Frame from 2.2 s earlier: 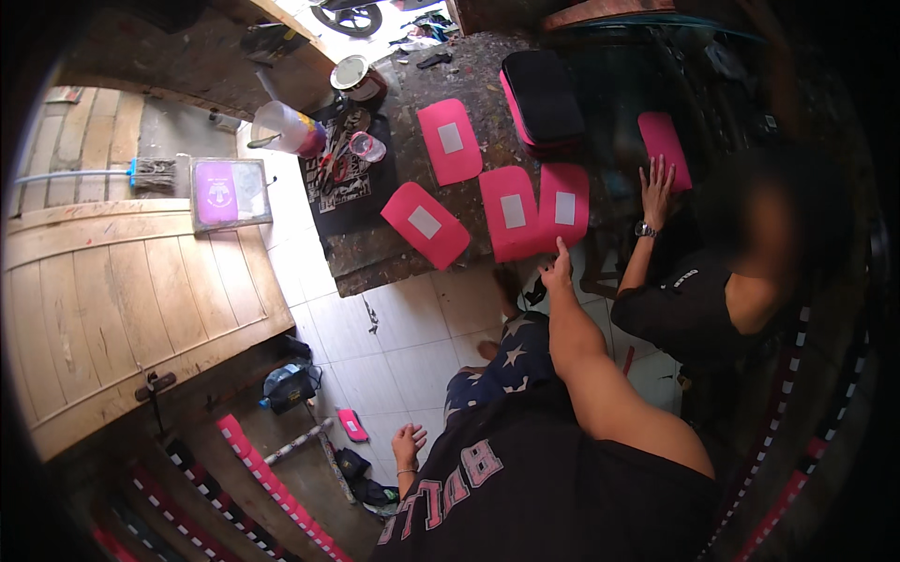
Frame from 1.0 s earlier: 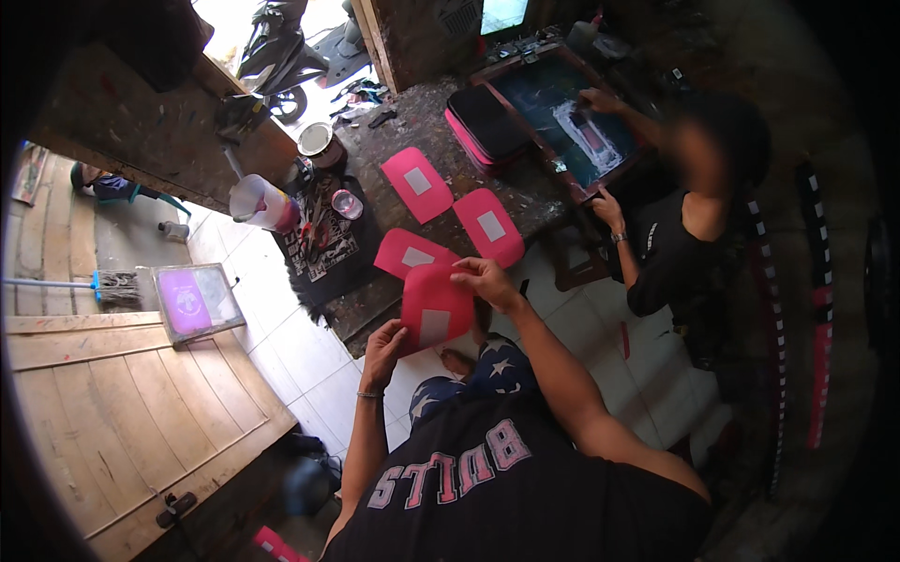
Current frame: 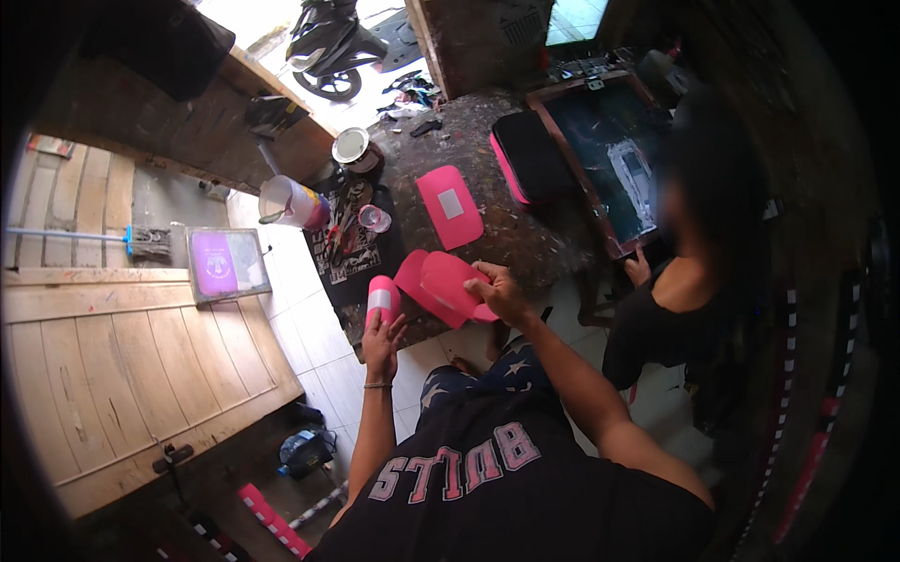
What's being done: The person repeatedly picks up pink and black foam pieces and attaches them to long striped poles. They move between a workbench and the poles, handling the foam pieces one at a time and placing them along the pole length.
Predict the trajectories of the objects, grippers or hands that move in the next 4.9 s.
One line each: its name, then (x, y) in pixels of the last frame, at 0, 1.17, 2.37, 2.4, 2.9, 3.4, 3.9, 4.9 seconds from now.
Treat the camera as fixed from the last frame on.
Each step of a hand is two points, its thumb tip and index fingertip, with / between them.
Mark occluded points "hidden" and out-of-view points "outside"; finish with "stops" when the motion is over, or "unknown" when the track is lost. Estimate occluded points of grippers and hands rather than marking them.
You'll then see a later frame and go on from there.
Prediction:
pink foam piece with white rectangle: (381, 299) (268, 311) (609, 407) (625, 420) (715, 492) (733, 516) (740, 543) (764, 529)
pink foam piece with white rectangle: (453, 285) (298, 349) (564, 436) (580, 445) (685, 501) (716, 518) (727, 546) (749, 537)
pink foam piece with white rectangle: (415, 277) (448, 282) (598, 460) (606, 469) (623, 514) (612, 537) (676, 556) (774, 553)
left hand: (385, 320)/(381, 307) (283, 348)/(265, 326) (563, 428)/(590, 411) (583, 438)/(610, 423) (693, 496)/(709, 494) (722, 515)/(729, 515) (734, 541)/(741, 539) (755, 536)/(760, 531)
right hand: (468, 283)/(463, 282) (446, 302)/(442, 305) (611, 465)/(623, 461) (620, 476)/(632, 471) (622, 521)/(620, 521) (609, 545)/(607, 547) (670, 561)/outside (768, 557)/(772, 555)

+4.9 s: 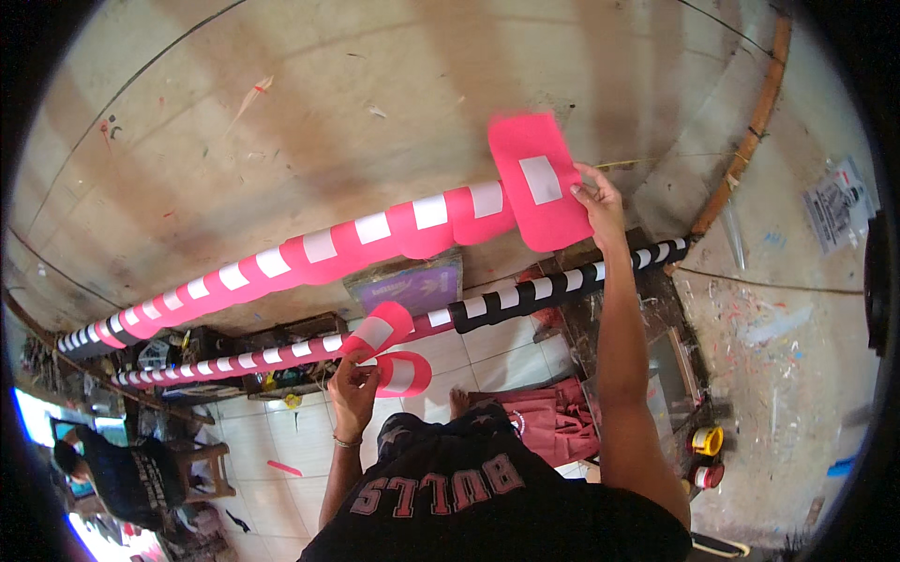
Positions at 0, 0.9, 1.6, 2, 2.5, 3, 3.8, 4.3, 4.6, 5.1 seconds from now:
pink foam piece with white rectangle: (377, 330) (411, 306) (387, 342) (407, 347) (481, 329) (551, 299) (619, 182) (614, 180) (614, 180) hidden
pink foam piece with white rectangle: (401, 374) (451, 342) (598, 172) (581, 190) (575, 188) (575, 188) (575, 188) (575, 188) (575, 188) hidden
pink foam piece with white rectangle: (540, 180) (529, 198) (529, 198) (529, 198) (529, 198) (529, 198) (529, 198) (529, 198) (529, 198) hidden
left hand: (378, 371)/(367, 354) (421, 338)/(402, 327) (373, 356)/(376, 349) (389, 354)/(394, 346) (453, 327)/(454, 308) (470, 328)/(469, 307) (427, 364)/(418, 345) (332, 430)/(319, 414) (265, 516)/(255, 509) outside
right hand: (573, 189)/(572, 169) (476, 337)/(471, 305) (618, 186)/(622, 161) (602, 185)/(603, 163) (526, 313)/(522, 287) (579, 300)/(575, 296) (645, 183)/(651, 165) (499, 381)/(504, 374) (402, 400)/(403, 401) (277, 463)/(281, 464)

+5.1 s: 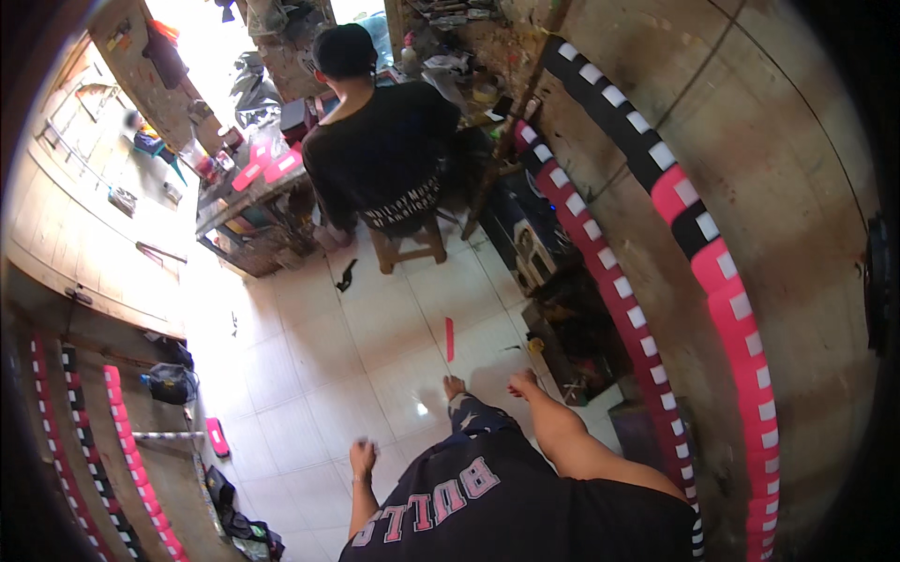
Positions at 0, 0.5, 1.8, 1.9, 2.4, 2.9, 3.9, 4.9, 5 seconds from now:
pink foam piece with white rectangle: (285, 164) (285, 164) (283, 170) (273, 169) (210, 197) (202, 206) (202, 208) (187, 199) (187, 196)
pink foam piece with white rectangle: hidden hidden (312, 99) (312, 99) (312, 99) (266, 161) (254, 168) (182, 177) (181, 171)
left hand: (372, 443)/(370, 440) (332, 442)/(336, 442) (213, 292)/(217, 299) (219, 268)/(224, 275) (221, 213)/(226, 212) (197, 218)/(198, 217) (199, 232)/(202, 231) (199, 213)/(197, 221) (199, 211)/(196, 218)
right hand: (510, 379)/(509, 383) (382, 293)/(382, 297) (314, 168)/(318, 169) (299, 175)/(304, 178) (221, 213)/(223, 216) (278, 199)/(282, 197) (267, 163)/(274, 157) (207, 203)/(209, 206) (206, 203)/(208, 208)

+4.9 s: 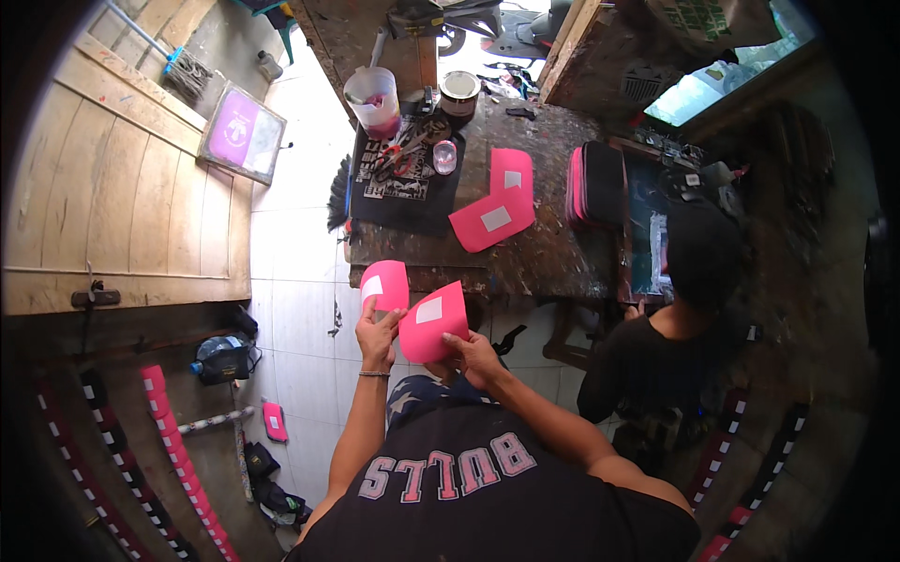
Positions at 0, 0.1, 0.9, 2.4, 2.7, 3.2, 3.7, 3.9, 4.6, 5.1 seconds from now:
pink foam piece with white rectangle: (382, 285) (381, 276) (362, 249) (390, 239) (406, 251) (416, 252) (413, 256) (408, 259) (405, 267) (484, 334)
pink foam piece with white rectangle: (432, 320) (435, 310) (517, 136) (402, 336) (412, 342) (421, 344) (416, 349) (412, 351) (412, 357) (482, 420)
pink foam piece with white rectangle: (494, 219) (494, 219) (491, 216) (501, 384) (510, 408) (510, 399) (514, 402) (509, 405) (519, 413) (510, 472)
left hand: (399, 309)/(376, 294) (398, 303)/(373, 287) (380, 288)/(356, 268) (382, 281)/(376, 237) (394, 291)/(392, 248) (404, 294)/(402, 251) (401, 298)/(398, 255) (398, 300)/(394, 256) (398, 308)/(396, 266) (465, 371)/(477, 336)
right hand: (446, 336)/(441, 331) (445, 337)/(439, 334) (477, 233)/(474, 228) (523, 382)/(528, 380) (527, 409)/(533, 406) (527, 403)/(532, 399) (538, 403)/(539, 401) (535, 404)/(536, 401) (525, 414)/(536, 411) (519, 466)/(523, 462)

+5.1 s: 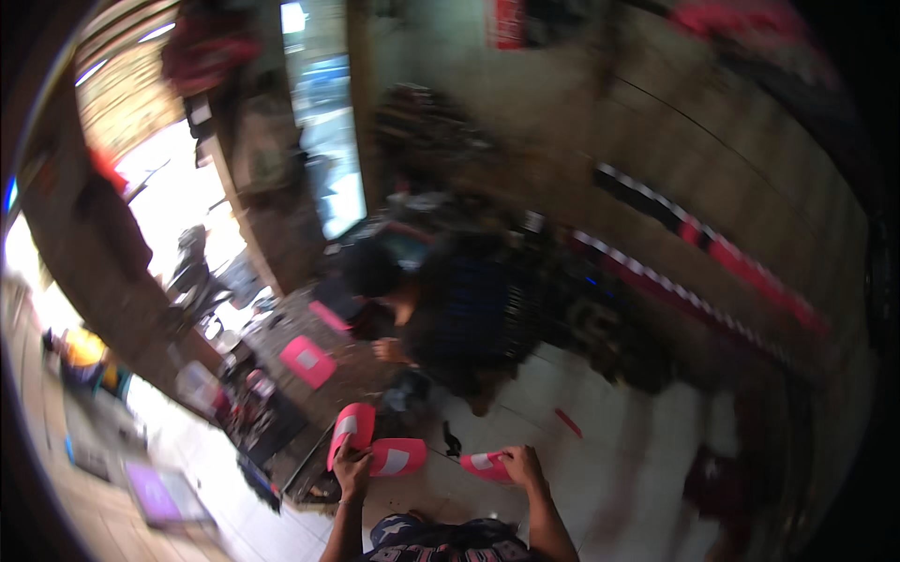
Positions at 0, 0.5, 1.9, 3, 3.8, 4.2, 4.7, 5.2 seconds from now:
pink foam piece with white rectangle: (350, 429) (617, 400) (817, 319) (819, 310) (816, 308) (813, 314) (829, 317) (841, 317)
pink foam piece with white rectangle: (397, 458) (560, 442) (778, 364) (793, 348) (794, 343) (796, 351) (842, 315) (834, 322)
pink foam piece with white rectangle: (485, 464) (656, 474) (768, 436) (829, 320) stops
left hand: (371, 456)/(353, 435) (552, 424)/(544, 402) (774, 354)/(772, 344) (793, 338)/(788, 330) (789, 337)/(781, 331) (785, 335)/(782, 332) (805, 327)/(803, 327) (821, 329)/(820, 328)
right hand: (500, 457)/(501, 453) (658, 481)/(655, 478) (765, 454)/(762, 453) (829, 329)/(828, 326) (799, 349)/(795, 341) (797, 355)/(795, 354) (842, 325)/(842, 320) (835, 330)/(836, 325)

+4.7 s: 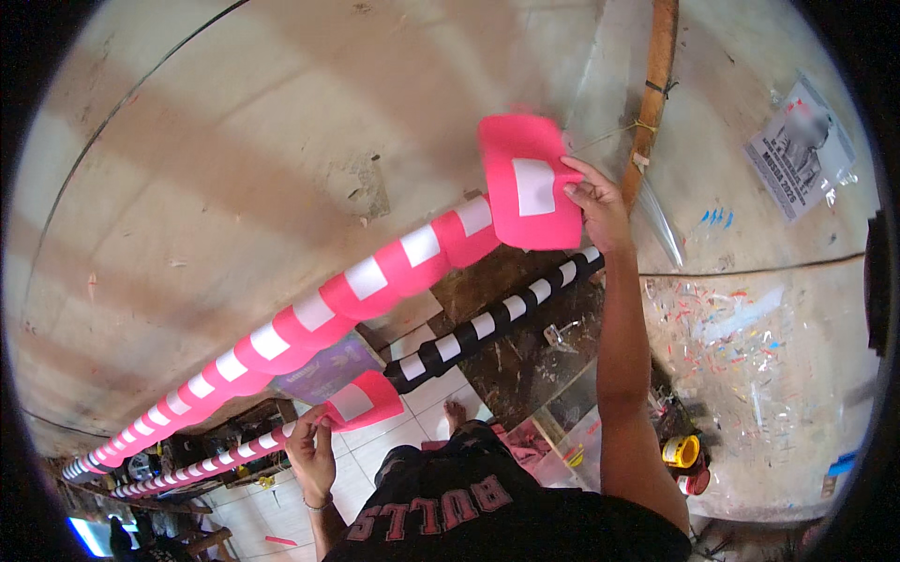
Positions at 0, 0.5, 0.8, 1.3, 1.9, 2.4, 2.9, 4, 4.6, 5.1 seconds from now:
pink foam piece with white rectangle: (357, 402) (480, 293) (537, 254) (655, 153) (579, 160) (496, 175) hidden hidden hidden hidden
left hand: (324, 420)/(324, 411) (409, 358)/(410, 346) (453, 335)/(449, 310) (472, 324)/(457, 285) (429, 343)/(415, 318) (334, 390)/(324, 355) unknown
right hand: (566, 190)/(563, 165) (552, 191)/(552, 167) (540, 295)/(537, 266) (571, 267)/(564, 255) (587, 178)/(585, 153) (452, 371)/(448, 373) (374, 458)/(375, 453) outside outside outside

